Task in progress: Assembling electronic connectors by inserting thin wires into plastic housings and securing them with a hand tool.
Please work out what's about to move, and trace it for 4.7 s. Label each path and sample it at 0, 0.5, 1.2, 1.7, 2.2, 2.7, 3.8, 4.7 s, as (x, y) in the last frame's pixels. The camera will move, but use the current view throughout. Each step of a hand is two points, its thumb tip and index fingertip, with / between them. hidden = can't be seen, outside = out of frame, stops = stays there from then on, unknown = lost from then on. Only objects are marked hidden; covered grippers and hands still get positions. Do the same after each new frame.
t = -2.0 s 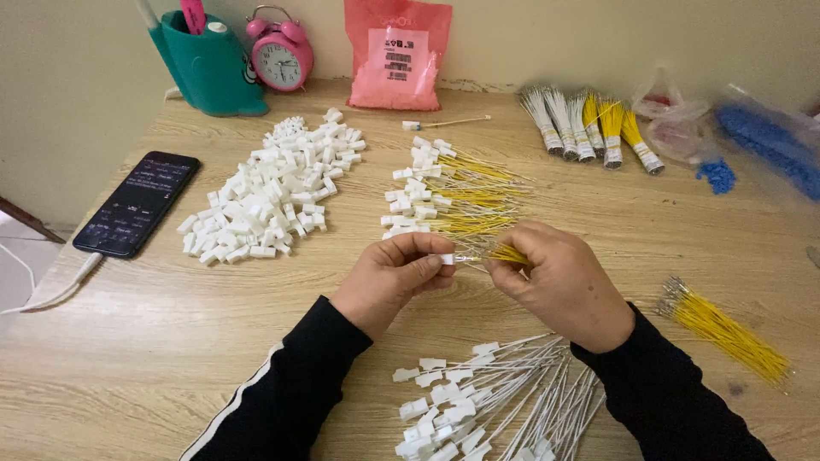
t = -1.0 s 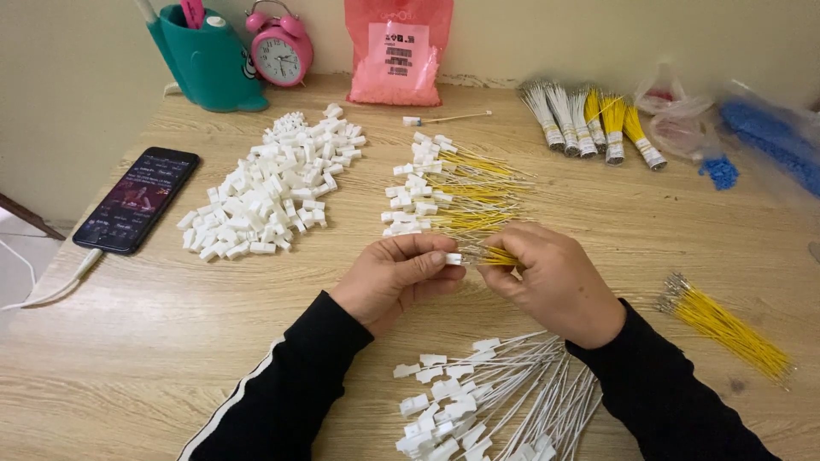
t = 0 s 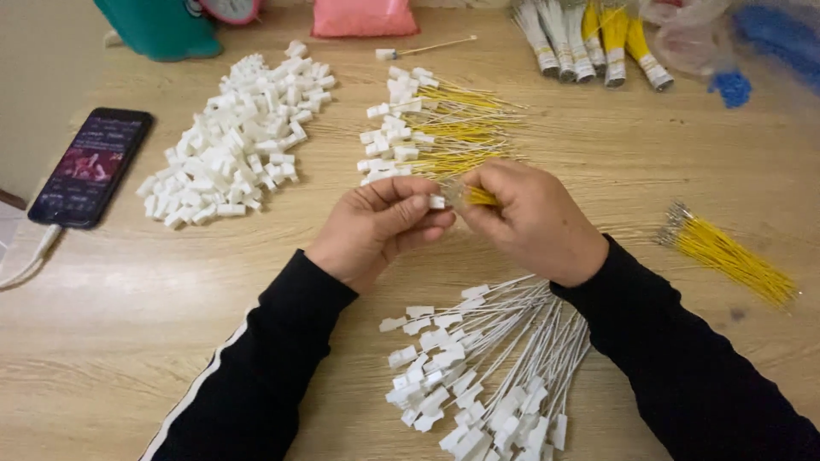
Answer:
bunch of yellow wires: (479, 195) (688, 60) (595, 98) (567, 113) (550, 121) (536, 129) (477, 179) (483, 178)
white connector with wire: (475, 292) (475, 292) (485, 285) (492, 280) (457, 260) (458, 258) (438, 197) (438, 197)
left hand: (429, 199)/(437, 188) (455, 219)/(465, 195) (490, 289)/(477, 286) (498, 284)/(479, 276) (448, 249)/(455, 238) (454, 271)/(450, 262) (434, 194)/(440, 190) (424, 188)/(431, 191)
right hand: (458, 210)/(456, 197) (660, 47)/(614, 72) (567, 100)/(553, 118) (541, 113)/(544, 142) (529, 127)/(532, 149) (519, 134)/(518, 148) (459, 194)/(455, 205) (461, 198)/(458, 200)

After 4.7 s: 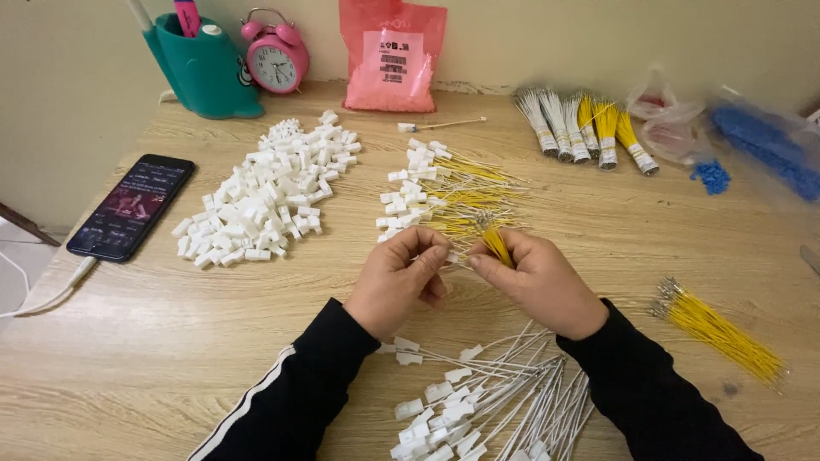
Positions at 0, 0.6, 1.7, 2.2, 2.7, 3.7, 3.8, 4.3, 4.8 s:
bunch of yellow wires: (496, 243) (504, 243) (488, 253) (648, 167) (601, 181) (496, 248) (491, 242) (497, 230) (504, 234)
white connector with wire: (454, 257) (445, 251) (455, 257) (417, 230) hidden hidden hidden hidden hidden
white connector with wire: (470, 352) (470, 352) (470, 352) (470, 352) (465, 318) (456, 251) (452, 252) (449, 253) (446, 249)
left hand: (442, 248)/(447, 251) (437, 243)/(444, 242) (447, 250)/(450, 248) (435, 242)/(434, 210) (480, 338)/(462, 346) (455, 250)/(458, 245) (453, 248)/(456, 245) (451, 247)/(453, 245) (443, 244)/(456, 236)
right hand: (475, 260)/(472, 261) (481, 256)/(483, 254) (473, 260)/(476, 255) (621, 156)/(594, 168) (580, 184)/(556, 194) (472, 254)/(472, 264) (470, 244)/(468, 255) (483, 237)/(482, 253) (482, 246)/(478, 246)

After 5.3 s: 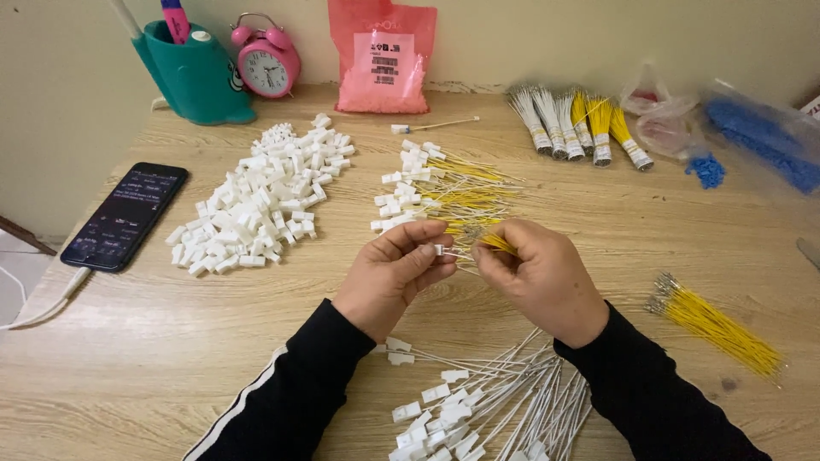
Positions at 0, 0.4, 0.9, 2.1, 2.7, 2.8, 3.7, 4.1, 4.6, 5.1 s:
bunch of yellow wires: (496, 242) (490, 248) (482, 253) (581, 179) (509, 221) (497, 229) (488, 241) (489, 238) (488, 243) (489, 248)
white connector with wire: (398, 344) (398, 344) (398, 344) (402, 346) (424, 304) (434, 270) (437, 247) stops
left hand: (434, 249)/(444, 229) (441, 255)/(447, 233) (451, 262)/(455, 244) (403, 344)/(410, 341) (421, 310)/(433, 302) (425, 278)/(438, 269) (444, 252)/(448, 251) (439, 260)/(444, 240) (428, 251)/(438, 235) (427, 248)/(438, 236)
right hand: (478, 253)/(484, 253) (474, 260)/(477, 254) (467, 266)/(470, 251) (565, 188)/(549, 198) (504, 223)/(514, 253) (489, 234)/(500, 263) (473, 251)/(468, 250) (477, 247)/(473, 247) (479, 252)/(477, 252) (482, 258)/(476, 251)

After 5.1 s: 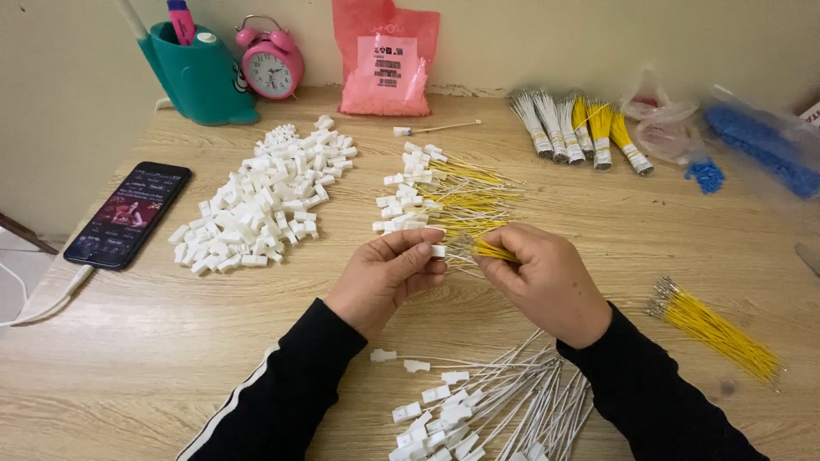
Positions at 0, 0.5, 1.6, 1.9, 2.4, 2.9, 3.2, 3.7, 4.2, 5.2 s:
bunch of yellow wires: (491, 250) (486, 257) (483, 257) (488, 263) (492, 257) (490, 258) (488, 260) (485, 260) (490, 259) (546, 199)
white connector with wire: (437, 251) (443, 258) (444, 259) (444, 258) (441, 255) (443, 257) (448, 263) (451, 262) (452, 258) (429, 211)
left hand: (430, 248)/(440, 237) (437, 253)/(447, 244) (438, 251)/(444, 247) (435, 248)/(442, 245) (433, 248)/(440, 242) (436, 251)/(441, 244) (441, 255)/(443, 249) (444, 256)/(447, 251) (444, 254)/(447, 247) (442, 215)/(442, 195)
right hand: (484, 260)/(478, 253) (478, 265)/(474, 252) (474, 265)/(470, 259) (482, 267)/(467, 258) (485, 266)/(474, 259) (480, 268)/(473, 263) (476, 269)/(470, 269) (471, 271)/(464, 263) (472, 265)/(467, 256) (533, 198)/(514, 218)

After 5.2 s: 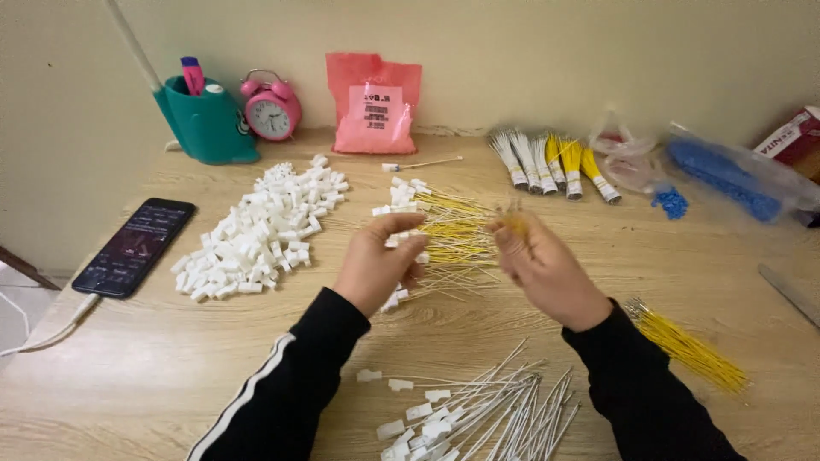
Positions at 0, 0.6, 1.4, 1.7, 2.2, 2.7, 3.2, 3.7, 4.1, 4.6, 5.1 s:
bunch of yellow wires: (514, 225) (475, 263) (461, 272) (455, 279) (460, 277) (491, 259) (475, 277) (474, 274) (475, 275) (475, 279) (463, 283)
white connector with wire: (369, 375) (369, 375) (369, 375) (370, 363) (373, 335) (405, 271) (422, 283) (419, 283) (416, 282) (418, 284) (421, 290)
left hand: (424, 242)/(424, 224) (412, 253)/(420, 253) (368, 376)/(371, 339) (370, 360)/(374, 354) (367, 341)/(372, 329) (408, 283)/(405, 266) (417, 282)/(420, 270) (410, 281)/(415, 272) (406, 280)/(414, 270) (409, 281)/(415, 271) (416, 285)/(419, 273)
right hand: (501, 224)/(488, 243) (460, 260)/(464, 286) (447, 278)/(457, 292) (447, 281)/(451, 294) (446, 282)/(447, 292) (474, 263)/(475, 272) (458, 289)/(458, 277) (465, 283)/(461, 267) (464, 284)/(460, 268) (452, 289)/(450, 278) (446, 292)/(449, 295)

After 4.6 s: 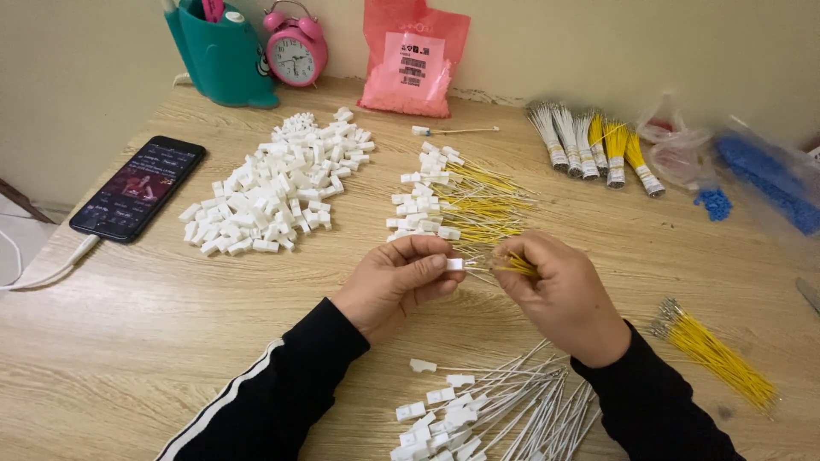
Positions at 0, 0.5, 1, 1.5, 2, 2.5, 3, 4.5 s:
bunch of yellow wires: (519, 265) (505, 268) (527, 250) (600, 208) (522, 249) (503, 257) (509, 259) (519, 262)
white connector with wire: (423, 365) (423, 365) (423, 365) (423, 365) (449, 257) (454, 263) (458, 268) (450, 260)
left hand: (445, 260)/(450, 249) (452, 265)/(454, 252) (450, 248)/(447, 233) (444, 385)/(444, 337) (449, 269)/(454, 256) (455, 259)/(456, 254) (455, 262)/(454, 261) (444, 244)/(450, 253)
right hand: (491, 273)/(491, 261) (484, 276)/(487, 280) (503, 245)/(497, 255) (572, 205)/(558, 222) (498, 249)/(498, 267) (489, 263)/(491, 282) (489, 258)/(483, 261) (494, 269)/(497, 259)

